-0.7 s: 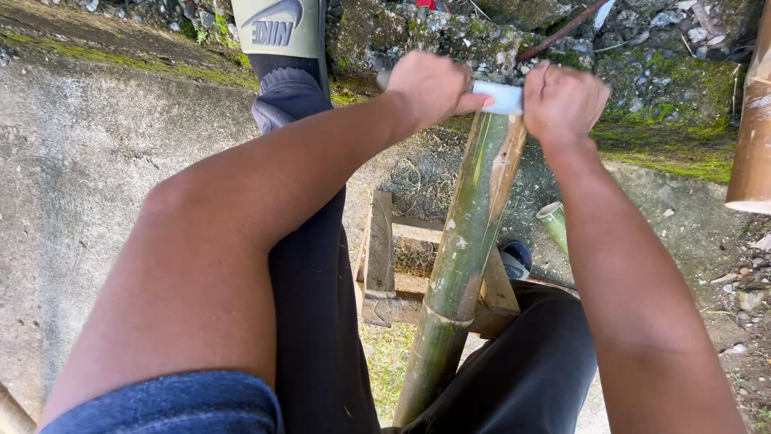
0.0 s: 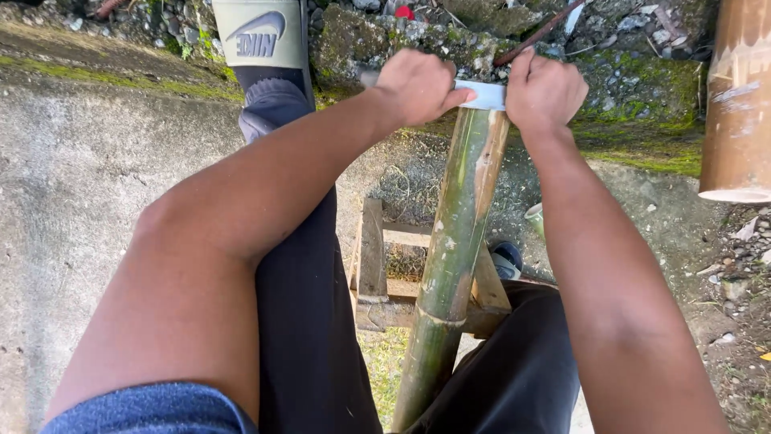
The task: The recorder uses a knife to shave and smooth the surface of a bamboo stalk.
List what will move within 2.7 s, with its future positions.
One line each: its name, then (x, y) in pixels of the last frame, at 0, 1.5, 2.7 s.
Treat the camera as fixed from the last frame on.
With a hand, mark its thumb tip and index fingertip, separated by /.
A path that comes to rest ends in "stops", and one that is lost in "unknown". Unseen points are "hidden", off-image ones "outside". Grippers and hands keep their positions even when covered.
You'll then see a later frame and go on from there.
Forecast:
steel-bladed knife: (478, 95) (471, 148) (482, 82)
left hand: (475, 96)/(435, 87) (467, 157)/(426, 138) (476, 86)/(436, 63)
right hand: (528, 47)/(527, 74) (521, 113)/(518, 145) (536, 47)/(527, 82)

